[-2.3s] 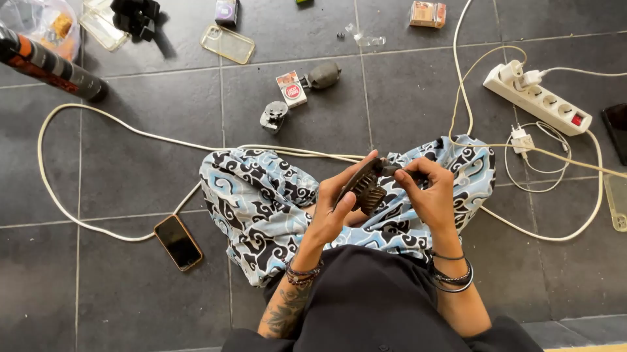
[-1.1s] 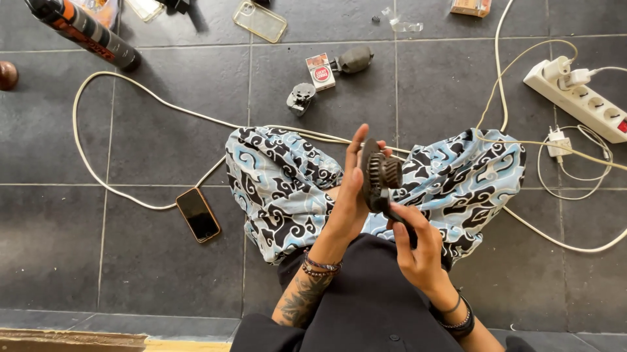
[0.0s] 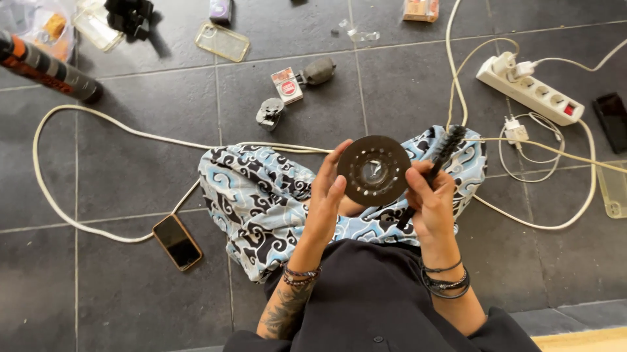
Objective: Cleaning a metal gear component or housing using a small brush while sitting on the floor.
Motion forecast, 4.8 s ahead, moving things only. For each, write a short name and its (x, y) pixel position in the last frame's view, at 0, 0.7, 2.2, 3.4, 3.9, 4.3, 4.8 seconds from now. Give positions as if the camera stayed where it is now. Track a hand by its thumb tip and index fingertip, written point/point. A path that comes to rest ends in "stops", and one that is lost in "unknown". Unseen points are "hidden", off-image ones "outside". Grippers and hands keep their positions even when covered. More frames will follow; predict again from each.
metal gear with flat disc: (373, 171) (350, 174) (345, 183) (363, 192) (348, 178) (352, 181) (327, 173)
small black brush: (440, 161) (386, 189) (382, 190) (394, 187) (368, 193) (374, 190) (371, 197)
left hand: (342, 174)/(346, 141) (321, 174)/(344, 154) (326, 175)/(341, 157) (352, 182)/(368, 168) (332, 171)/(345, 155) (338, 173)/(353, 157) (305, 166)/(321, 153)
right hand: (412, 170)/(412, 175) (390, 196)/(379, 179) (375, 189)/(378, 190) (384, 175)/(384, 178) (360, 190)/(363, 192) (365, 184)/(365, 187) (364, 193)/(367, 198)

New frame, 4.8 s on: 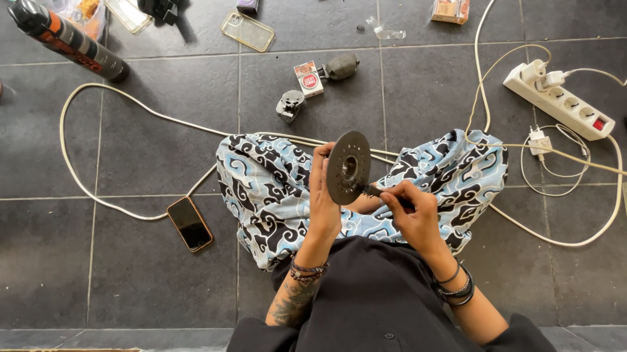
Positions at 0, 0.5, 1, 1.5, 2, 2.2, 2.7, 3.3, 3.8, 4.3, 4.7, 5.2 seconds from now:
metal gear with flat disc: (348, 168) (367, 180) (367, 182) (360, 188) (344, 195) (344, 190) (349, 196) (342, 189) (343, 194) (343, 200) (354, 207) (354, 208)
small black brush: (388, 198) (392, 184) (395, 179) (402, 176) (391, 195) (386, 197) (386, 198) (371, 220) (371, 218) (369, 222) (393, 200) (398, 194)
left hand: (326, 160)/(343, 148) (355, 171)/(369, 156) (351, 174)/(368, 159) (346, 174)/(367, 169) (333, 173)/(349, 183) (333, 174)/(349, 177) (339, 178)/(354, 184) (332, 170)/(350, 186) (333, 177)/(347, 180) (331, 185)/(347, 184) (353, 197)/(364, 174) (350, 195)/(380, 168)
right hand: (382, 193)/(384, 198) (380, 176)/(380, 179) (382, 175)/(384, 181) (391, 168)/(392, 173) (381, 189)/(384, 195) (378, 191)/(381, 198) (378, 193)/(380, 200) (362, 218)/(367, 221) (364, 214)/(369, 220) (360, 218)/(362, 219) (387, 196)/(388, 198) (396, 190)/(395, 194)

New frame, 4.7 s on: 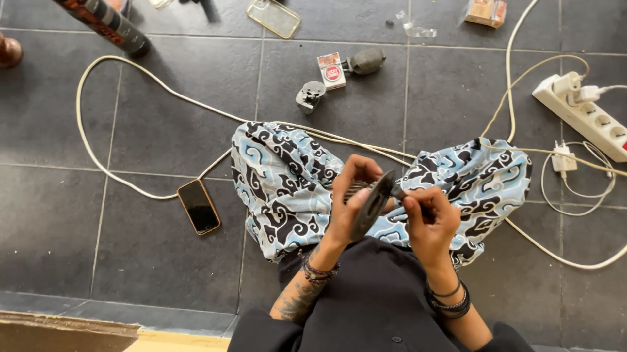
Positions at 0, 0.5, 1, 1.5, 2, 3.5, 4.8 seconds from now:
metal gear with flat disc: (370, 204) (371, 205) (380, 207) (376, 205) (376, 203) (364, 187) (364, 187)
small black brush: (408, 200) (413, 195) (414, 208) (389, 228) (389, 225) (427, 191) (404, 206)
left hand: (371, 194)/(382, 172) (369, 192)/(401, 168) (382, 192)/(409, 171) (374, 187)/(405, 170) (373, 184)/(403, 167) (327, 166)/(356, 144) (340, 183)/(375, 146)
right hand: (403, 196)/(403, 198) (412, 191)/(410, 195) (404, 203)/(403, 203) (379, 226)/(382, 220) (379, 223)/(381, 218) (442, 190)/(437, 173) (412, 213)/(399, 195)

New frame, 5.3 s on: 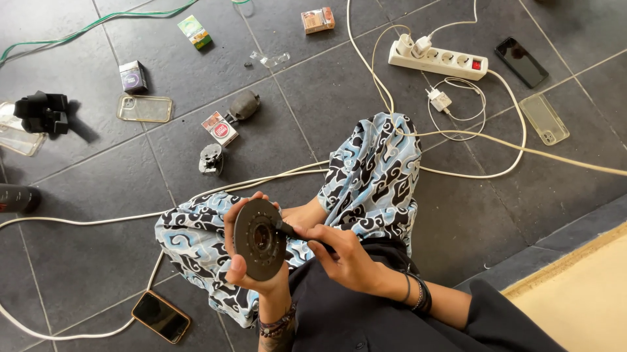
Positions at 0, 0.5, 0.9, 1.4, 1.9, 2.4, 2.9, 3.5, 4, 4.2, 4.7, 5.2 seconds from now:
metal gear with flat disc: (260, 240) (267, 239) (264, 236) (256, 252) (261, 253) (267, 245) (270, 247) (260, 254) (261, 249) (276, 250) (275, 244) (281, 240)
small black brush: (304, 238) (304, 236) (307, 241) (308, 243) (319, 238) (314, 247) (312, 247) (309, 249) (318, 236) (323, 211) (317, 229) (313, 239)
left hand: (239, 259)/(246, 200) (247, 258)/(256, 200) (242, 257)/(248, 197) (240, 268)/(243, 209) (249, 267)/(252, 209) (250, 262)/(260, 204) (251, 267)/(267, 205) (247, 272)/(253, 206) (256, 260)/(260, 206) (271, 263)/(282, 206) (259, 255)/(273, 201) (262, 252)/(284, 200)
right hand: (310, 247)/(299, 234) (309, 243)/(299, 229) (316, 250)/(304, 235) (310, 253)/(300, 237) (321, 245)/(310, 230) (316, 252)/(305, 237) (311, 248)/(299, 237) (312, 254)/(299, 241) (320, 244)/(311, 229) (325, 217)/(320, 200) (317, 234)/(306, 219) (315, 245)/(302, 229)

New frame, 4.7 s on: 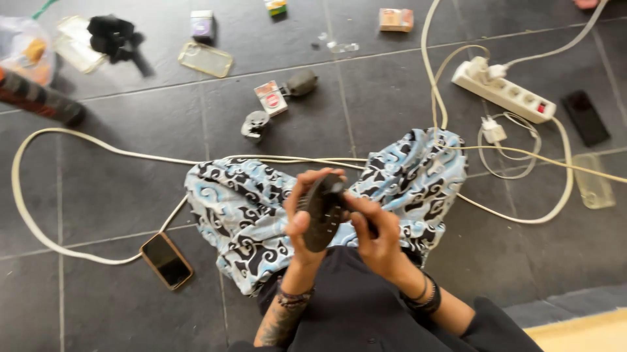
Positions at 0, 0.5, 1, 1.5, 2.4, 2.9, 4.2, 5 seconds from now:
metal gear with flat disc: (320, 212) (326, 211) (337, 215) (330, 209) (332, 203) (329, 205) (305, 209) (307, 208)
small black brush: (355, 212) (351, 220) (357, 221) (345, 226) (348, 225) (337, 231) (338, 234) (350, 215)
left hand: (305, 218)/(327, 171) (309, 216)/(337, 174) (322, 217)/(346, 178) (308, 199)/(338, 173) (310, 181)/(339, 169) (306, 184)/(334, 172) (294, 184)/(315, 170) (295, 186)/(312, 167)
right hand: (353, 217)/(348, 199) (351, 226)/(342, 207) (353, 227)/(350, 209) (347, 235)/(339, 216) (346, 228)/(332, 212) (342, 232)/(326, 215) (337, 237)/(326, 231) (351, 216)/(341, 202)

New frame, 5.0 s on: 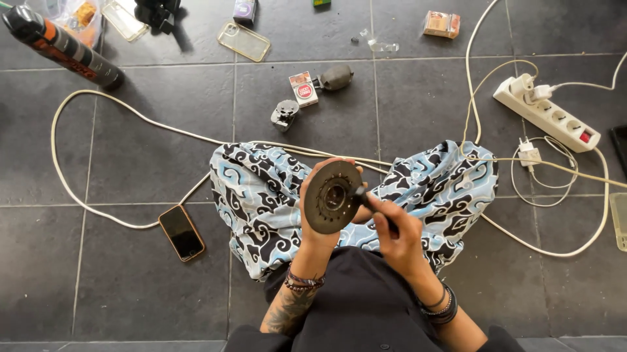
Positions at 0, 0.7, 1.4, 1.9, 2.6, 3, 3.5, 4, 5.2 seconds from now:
metal gear with flat disc: (333, 197) (337, 195) (349, 195) (355, 205) (353, 211) (354, 213) (354, 212) (358, 211) (355, 207)
small black brush: (375, 210) (371, 217) (366, 230) (393, 204) (396, 207) (394, 211) (381, 216) (367, 235) (369, 228)
left hand: (325, 172)/(344, 157) (332, 174)/(347, 160) (340, 173)/(357, 152) (357, 185)/(374, 165) (353, 192)/(372, 167) (354, 192)/(376, 178) (348, 193)/(371, 179) (354, 188)/(375, 178) (349, 189)/(371, 173)
right hand: (376, 212)/(368, 195) (364, 218)/(356, 204) (363, 233)/(354, 220) (388, 204)/(385, 188) (390, 207)/(388, 191) (388, 209)/(384, 196) (379, 214)/(372, 199) (366, 230)/(354, 217) (363, 234)/(360, 223)

